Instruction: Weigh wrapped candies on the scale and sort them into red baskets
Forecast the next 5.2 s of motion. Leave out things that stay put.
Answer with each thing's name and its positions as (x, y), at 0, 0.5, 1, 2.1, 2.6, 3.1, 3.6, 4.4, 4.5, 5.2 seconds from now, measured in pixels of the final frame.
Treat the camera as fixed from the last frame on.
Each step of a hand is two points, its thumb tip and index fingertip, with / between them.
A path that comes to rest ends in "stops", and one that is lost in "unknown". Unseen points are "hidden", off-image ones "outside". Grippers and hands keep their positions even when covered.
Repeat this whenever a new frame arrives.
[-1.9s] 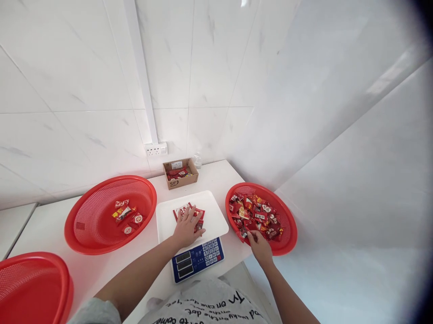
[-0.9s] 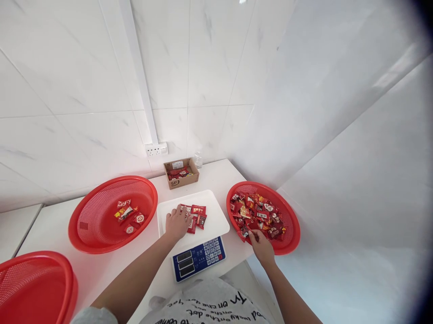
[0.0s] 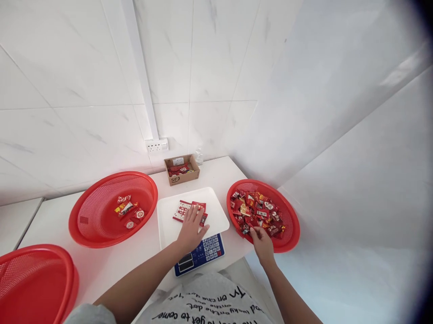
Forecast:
large red and white candy packet: (181, 212) (181, 212) (181, 212) (180, 211) (178, 211) (180, 212) (182, 210) (183, 203) stops
left hand: (207, 226)/(204, 210) (209, 273)/(211, 269) (197, 246)/(203, 240) (210, 221)/(207, 205) (204, 221)/(199, 204) (206, 227)/(203, 211) (195, 227)/(189, 213) (201, 218)/(195, 206) (202, 220)/(195, 207) (201, 231)/(200, 225)
right hand: (251, 228)/(250, 230) (202, 262)/(197, 250) (226, 237)/(222, 233) (256, 232)/(253, 229) stops

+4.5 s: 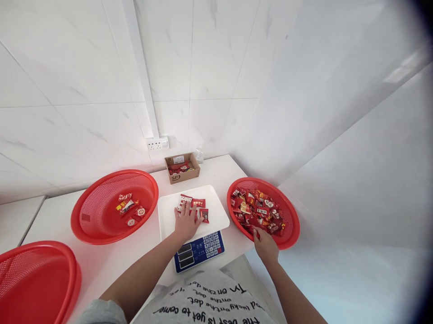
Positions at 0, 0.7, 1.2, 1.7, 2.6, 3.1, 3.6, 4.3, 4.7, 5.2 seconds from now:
bunch of red candies: hidden hidden hidden hidden (205, 253) (191, 255) (191, 253) (205, 258) hidden hidden
left hand: (202, 217)/(195, 205) (201, 228)/(200, 222) (186, 218)/(185, 207) (189, 217)/(188, 207) (207, 252)/(206, 260) (194, 251)/(194, 258) (193, 249)/(198, 255) (210, 262)/(200, 271) (192, 234)/(192, 233) (186, 208)/(182, 199)
right hand: (255, 230)/(253, 227) (255, 230)/(252, 227) (255, 230)/(253, 227) (255, 230)/(253, 227) (212, 238)/(202, 231) (203, 222)/(201, 215) (204, 221)/(198, 217) (204, 248)/(209, 265) (258, 221)/(254, 228) (257, 226)/(254, 234)

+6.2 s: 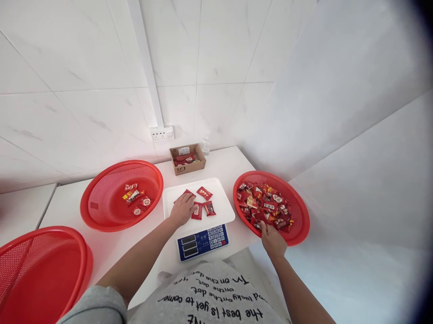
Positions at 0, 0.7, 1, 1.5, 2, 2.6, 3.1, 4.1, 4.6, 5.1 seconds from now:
red mesh basket: (122, 195) (122, 195) (122, 195) (122, 195) (122, 195) (122, 195) (122, 195) (122, 195) (110, 209) (68, 203)
red candy with white label: (198, 211) (197, 211) (196, 211) (194, 215) (191, 216) (196, 209) (197, 204) (193, 207) stops
left hand: (196, 205)/(197, 197) (199, 214)/(198, 206) (200, 209)/(196, 207) (194, 206)/(194, 208) (192, 206)/(193, 208) (199, 212)/(197, 199) (200, 206)/(194, 194) (136, 205)/(121, 196) (76, 231)/(44, 220) (79, 230)/(92, 215)

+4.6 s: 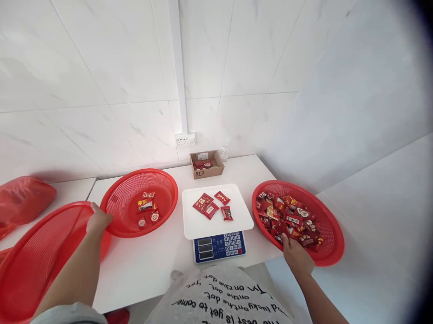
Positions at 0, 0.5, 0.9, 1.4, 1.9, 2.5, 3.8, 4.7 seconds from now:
red mesh basket: (138, 202) (110, 192) (148, 186) (152, 190) stops
large red and white candy packet: (203, 202) (203, 202) (203, 202) (204, 201) (203, 199) (148, 186) stops
red candy with white label: (210, 211) (210, 211) (210, 211) (210, 211) (210, 211) (211, 210) (167, 192) (167, 192)
red candy with dark picture: (227, 213) (227, 213) (227, 213) (227, 213) (227, 213) (227, 213) (227, 213) (192, 198)
left hand: (111, 217)/(90, 204) (114, 216)/(124, 205) (128, 220)/(143, 208) (201, 201)/(198, 199) (204, 204)/(201, 197) (209, 208)/(207, 202) (184, 201)/(177, 195) (195, 201)/(199, 202)

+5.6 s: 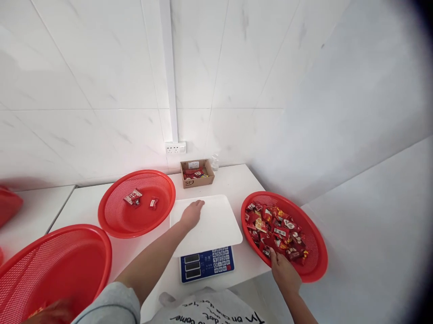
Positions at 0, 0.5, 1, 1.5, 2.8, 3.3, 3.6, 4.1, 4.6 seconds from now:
red candy with white lettering: (201, 204) (144, 214) stops
red candy with dark picture: hidden hidden (219, 228) (215, 226) (207, 220) (205, 216) stops
red candy packet: hidden hidden hidden hidden (255, 229) (260, 231) (231, 230) (193, 226) (191, 221)
left hand: (195, 211)/(204, 205) (162, 223)/(162, 216) (183, 244)/(186, 236) (216, 246)/(221, 234) (206, 234)/(204, 223) (211, 243)/(212, 236) (210, 238)/(210, 228) (212, 252)/(212, 239) (200, 235)/(199, 226)
right hand: (271, 249)/(269, 255) (277, 246)/(274, 253) (225, 231)/(220, 230) (262, 238)/(257, 235) (258, 234)/(257, 224) (271, 228)/(268, 228) (246, 223)/(241, 218) (250, 225)/(242, 219) (263, 223)/(260, 222)

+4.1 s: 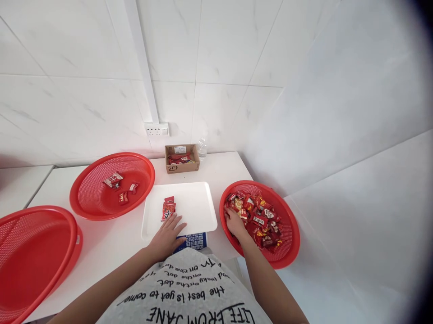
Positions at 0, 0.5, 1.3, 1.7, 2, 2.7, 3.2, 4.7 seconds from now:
red candy with dark picture: (169, 202) (169, 202) (177, 199) (181, 195) (181, 196) (181, 196) (182, 195) (177, 197)
red candy with white label: hidden (234, 210) (183, 215) (186, 214) (184, 212) (182, 213) hidden hidden
red candy with gold print: hidden hidden hidden (239, 214) (237, 208) (192, 208) stops
left hand: (184, 238)/(186, 225) (173, 222)/(174, 212) (183, 219)/(179, 203) (190, 220)/(188, 203) (185, 228)/(185, 213) (180, 231)/(180, 212) (196, 210)/(187, 192) (194, 215)/(195, 200)
right hand: (227, 213)/(222, 207) (238, 213)/(237, 211) (227, 219)/(224, 214) (236, 215)/(238, 211) (236, 210)/(235, 210) (216, 219)/(216, 211) (225, 231)/(228, 221) (224, 231)/(226, 223)

